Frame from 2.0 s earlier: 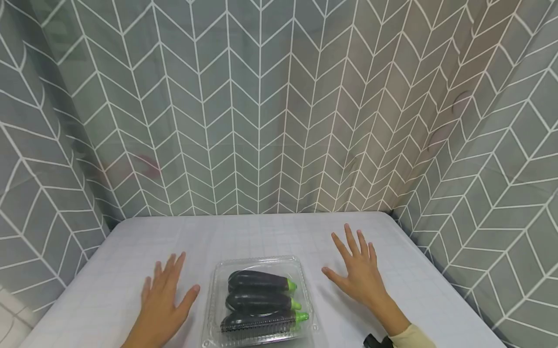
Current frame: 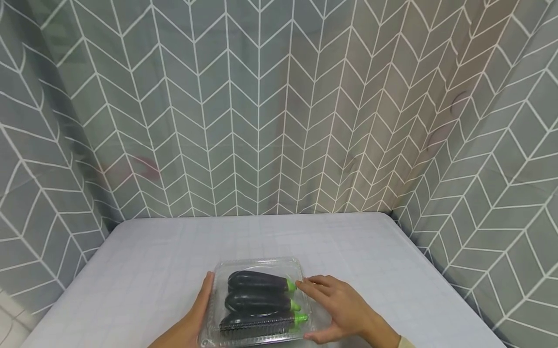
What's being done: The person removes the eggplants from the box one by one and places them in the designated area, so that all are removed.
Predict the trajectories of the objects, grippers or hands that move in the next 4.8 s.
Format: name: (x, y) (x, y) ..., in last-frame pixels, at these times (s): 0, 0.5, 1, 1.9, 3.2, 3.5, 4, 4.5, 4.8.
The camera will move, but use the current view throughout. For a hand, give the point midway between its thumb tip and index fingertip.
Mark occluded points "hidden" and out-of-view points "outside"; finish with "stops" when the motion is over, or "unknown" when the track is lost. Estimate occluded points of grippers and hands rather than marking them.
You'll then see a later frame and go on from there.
clear plastic clamshell box: (258, 304) (258, 303) (257, 301) (255, 297) (259, 291) stops
left hand: (213, 317) (214, 314) (213, 313) (213, 305) stops
right hand: (299, 313) (299, 320) (301, 320) (296, 315) (301, 294) stops

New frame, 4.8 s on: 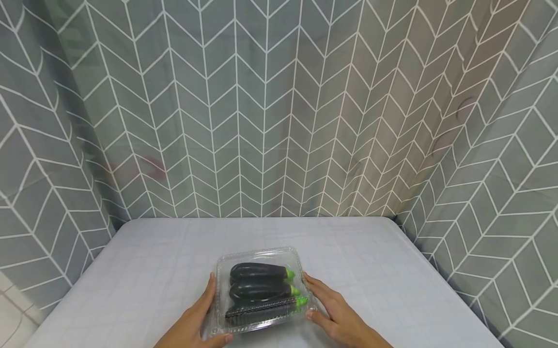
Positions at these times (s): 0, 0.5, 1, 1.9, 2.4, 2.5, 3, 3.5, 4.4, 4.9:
left hand: (220, 305) (218, 302) (222, 302) (215, 305) (211, 296) (214, 297) (221, 297) (220, 297) (216, 290) (221, 294)
right hand: (303, 298) (304, 296) (301, 295) (300, 294) (302, 289) (304, 287) (306, 279) (304, 283) (289, 282) (270, 292)

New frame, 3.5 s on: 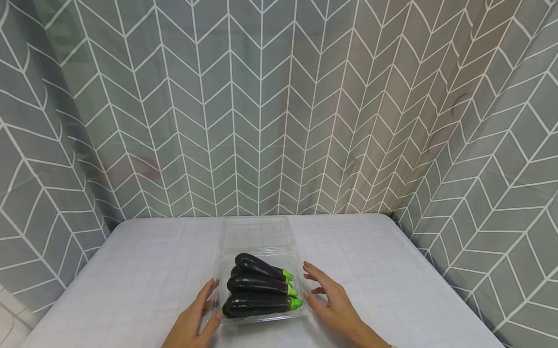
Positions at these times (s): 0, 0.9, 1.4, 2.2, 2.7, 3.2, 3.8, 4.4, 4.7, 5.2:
dark purple eggplant with green stem: (260, 284) (260, 284) (261, 283) (263, 282) (266, 271) (277, 257) (286, 244) (292, 233) (296, 227) (300, 220)
right hand: (302, 281) (286, 280) (267, 291) (268, 284) (275, 270) (283, 257) (293, 244) (300, 233) (304, 227) (307, 219)

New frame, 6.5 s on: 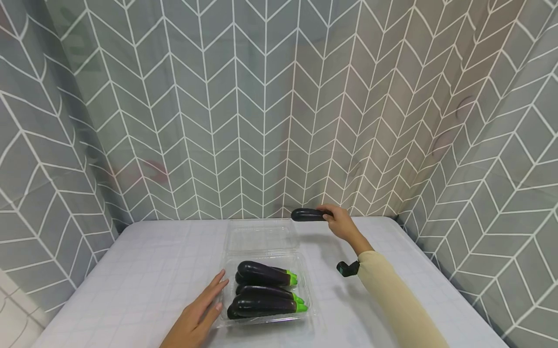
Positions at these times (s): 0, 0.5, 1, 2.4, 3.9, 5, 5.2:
dark purple eggplant with green stem: (313, 215) (317, 215) (316, 221) (319, 230) stops
right hand: (320, 213) (324, 214) (323, 219) (324, 229) (308, 226) (287, 247) (285, 249)

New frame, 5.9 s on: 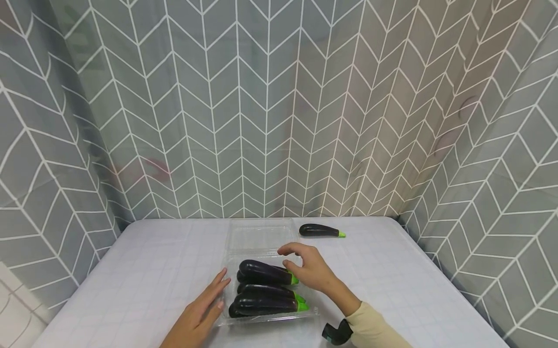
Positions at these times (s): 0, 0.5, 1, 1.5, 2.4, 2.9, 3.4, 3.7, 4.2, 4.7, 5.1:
dark purple eggplant with green stem: (267, 273) (267, 273) (267, 273) (267, 272) (268, 271) (269, 269) (269, 268) (270, 265) (270, 263) (272, 261) (275, 257)
right hand: (279, 259) (275, 267) (272, 273) (270, 276) (270, 274) (270, 273) (270, 271) (271, 269) (272, 264) (273, 261) (276, 257)

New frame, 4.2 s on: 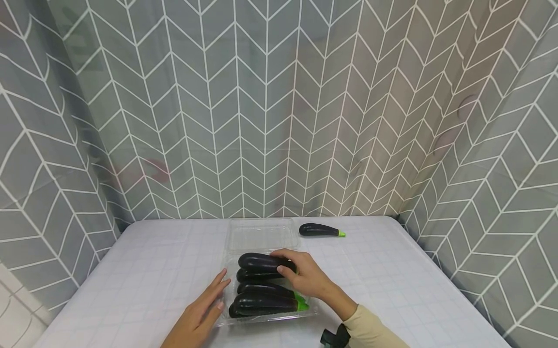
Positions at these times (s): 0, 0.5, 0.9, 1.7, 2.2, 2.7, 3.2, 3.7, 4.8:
dark purple eggplant with green stem: (269, 263) (272, 261) (275, 257) (280, 252) (285, 248) (298, 237) (307, 229) (313, 226) (322, 227)
right hand: (272, 264) (273, 260) (275, 257) (282, 251) (287, 247) (300, 237) (311, 229) (317, 225) (327, 225)

